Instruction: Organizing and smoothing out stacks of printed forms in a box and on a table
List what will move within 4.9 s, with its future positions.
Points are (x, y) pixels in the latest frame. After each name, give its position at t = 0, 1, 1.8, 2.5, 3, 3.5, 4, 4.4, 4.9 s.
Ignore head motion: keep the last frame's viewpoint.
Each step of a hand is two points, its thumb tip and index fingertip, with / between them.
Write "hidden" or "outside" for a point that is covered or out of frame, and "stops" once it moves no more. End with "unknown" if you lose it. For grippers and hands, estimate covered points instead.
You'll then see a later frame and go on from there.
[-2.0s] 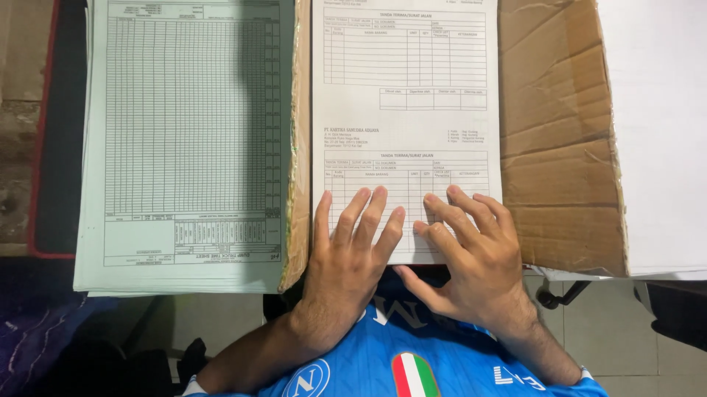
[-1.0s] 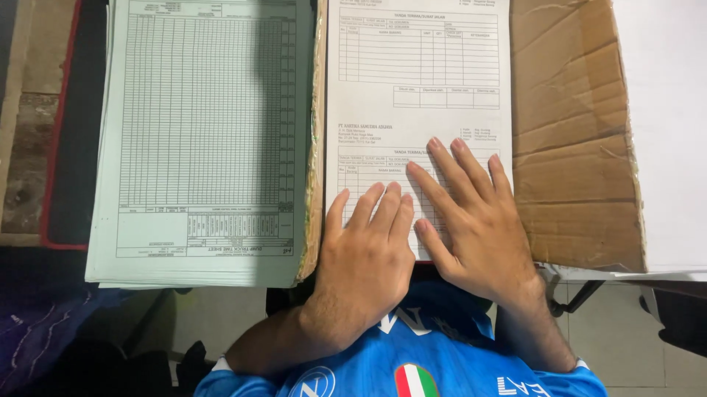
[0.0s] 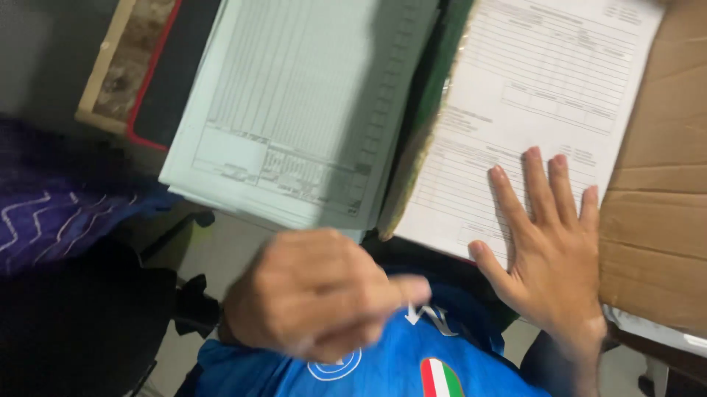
green grid time sheet: (300, 99) (292, 86) (576, 170) (536, 146) stops
left hand: (376, 333)/(429, 291) (192, 142)/(171, 98) (552, 300)/(560, 278) (505, 292)/(526, 213) (518, 296)/(514, 192) (514, 284)/(514, 191) (515, 289)/(512, 190) (513, 283)/(512, 190) (512, 282)/(511, 189)
right hand: (470, 245)/(493, 170) (466, 248)/(491, 175) outside (569, 273)/(563, 284) (565, 264)/(564, 269) (566, 264)/(561, 268) (565, 266)/(558, 269) (558, 263)/(558, 267) (565, 263)/(557, 266)

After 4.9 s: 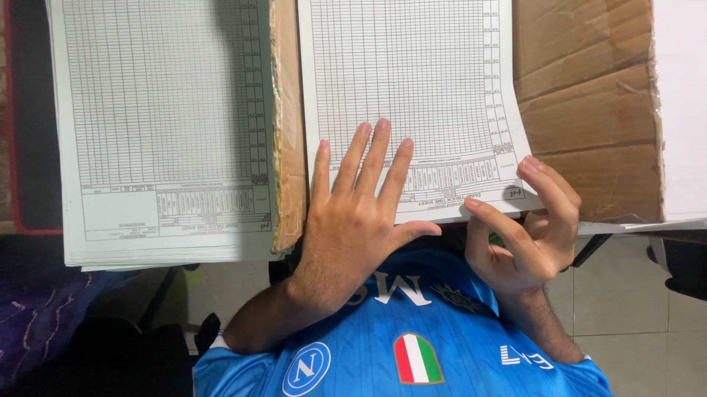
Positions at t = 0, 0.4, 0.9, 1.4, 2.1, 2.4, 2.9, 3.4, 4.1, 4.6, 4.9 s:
left hand: (445, 231)/(407, 140) (445, 229)/(408, 139) (444, 231)/(407, 140) (444, 231)/(408, 140) (440, 227)/(408, 140) (429, 211)/(408, 142) (434, 220)/(406, 134) (438, 219)/(405, 132) (440, 226)/(414, 126) (280, 146)/(333, 108) (388, 220)/(285, 147)
right hand: (484, 196)/(474, 202) (479, 198)/(474, 202) (480, 197)/(476, 202) (484, 199)/(474, 203) (481, 230)/(478, 215) (402, 205)/(404, 155) (415, 209)/(415, 132) (429, 206)/(408, 134) (441, 231)/(430, 152) (484, 214)/(481, 117) (531, 191)/(615, 83)

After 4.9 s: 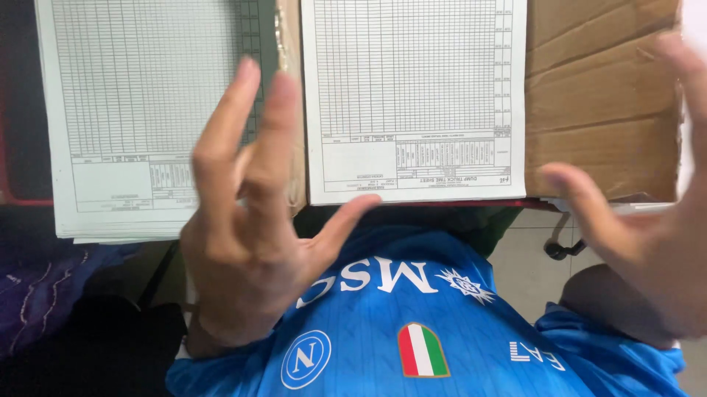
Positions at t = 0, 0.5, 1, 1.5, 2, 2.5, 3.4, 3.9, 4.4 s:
blank white paper sheet: (696, 22) (696, 22) (696, 22) (696, 22) (696, 22) outside (657, 76) (447, 47) (437, 37)
open cardboard box: (602, 77) (611, 56) (569, 66) (617, 62) stops
left hand: (395, 194)/(286, 103) (297, 177)/(271, 223) (326, 187)/(309, 134) (452, 210)/(467, 183) (472, 193)/(445, 183) (644, 199)/outside (493, 167)/(490, 158) (404, 201)/(433, 171) (437, 226)/(434, 144)
right hand: (549, 166)/(659, 40) (603, 148)/(639, 107) (566, 163)/(601, 96) outside (643, 172)/(703, 112) outside (625, 239)/(613, 212) (506, 181)/(481, 179) (502, 179)/(475, 167)

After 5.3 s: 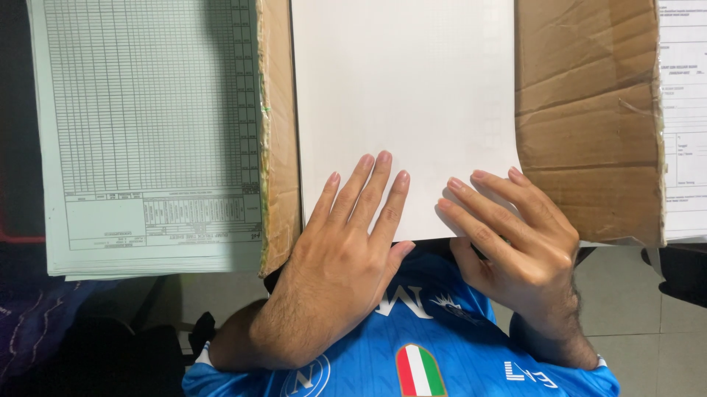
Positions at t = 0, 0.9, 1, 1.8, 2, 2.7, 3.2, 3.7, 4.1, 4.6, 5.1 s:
blank white paper sheet: (407, 94) (407, 95) (407, 96) (405, 100) (405, 98) (392, 83) stops
left hand: (411, 244)/(408, 174) (407, 242)/(407, 173) (408, 242)/(407, 173) (416, 242)/(402, 172) (414, 246)/(412, 170) (418, 228)/(408, 172) (421, 182)/(414, 101) (411, 218)/(401, 143) (229, 339)/(273, 296) (269, 219)/(177, 135) (277, 216)/(185, 137)
right hand: (467, 215)/(442, 205) (458, 208)/(442, 202) (455, 210)/(441, 202) (432, 231)/(442, 204) (424, 243)/(438, 203) (428, 208)/(424, 150) (415, 187)/(412, 124) (415, 173)/(407, 110) (393, 194)/(395, 110) (393, 203)/(397, 120) (397, 202)/(402, 121)

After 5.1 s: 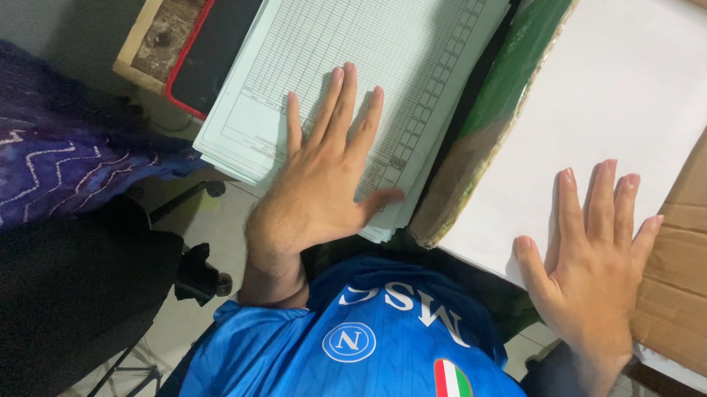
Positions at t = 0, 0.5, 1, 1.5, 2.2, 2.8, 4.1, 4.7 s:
green grid time sheet: (351, 75) (352, 74) (354, 71) (353, 76) (274, 84) (672, 191) (592, 150) (590, 150)
left hand: (409, 195)/(378, 88) (402, 196)/(385, 93) (397, 199)/(392, 102) (390, 203)/(391, 110) (250, 70)/(188, 69) (649, 349)/(647, 318) (562, 256)/(602, 242) (563, 260)/(598, 240)
right hand: (522, 237)/(565, 171) (522, 235)/(564, 171) (521, 234)/(565, 169) (520, 235)/(561, 170) (520, 233)/(558, 173) (689, 339)/outside (621, 284)/(608, 291) (619, 284)/(607, 289)

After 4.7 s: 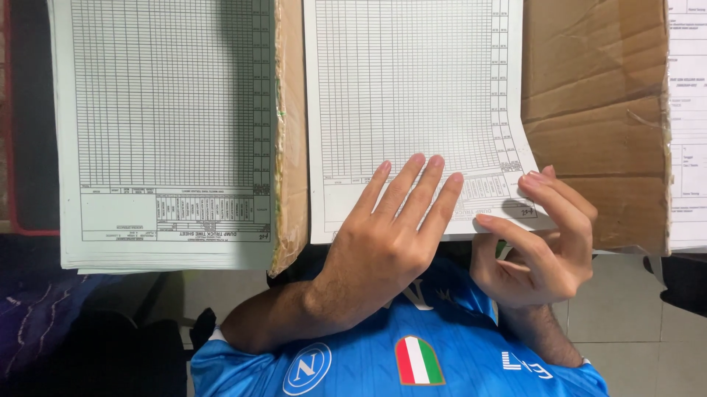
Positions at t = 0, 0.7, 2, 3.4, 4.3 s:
green grid time sheet: (415, 95) (415, 96) (417, 75) stops
left hand: (437, 209)/(457, 177) (432, 207)/(457, 177) (428, 213)/(424, 156) (429, 200)/(416, 114) (434, 205)/(434, 126)
right hand: (494, 208)/(482, 219) (496, 215)/(483, 218) (422, 204)/(417, 135) (529, 310)/(505, 291) (614, 201)/(668, 132)

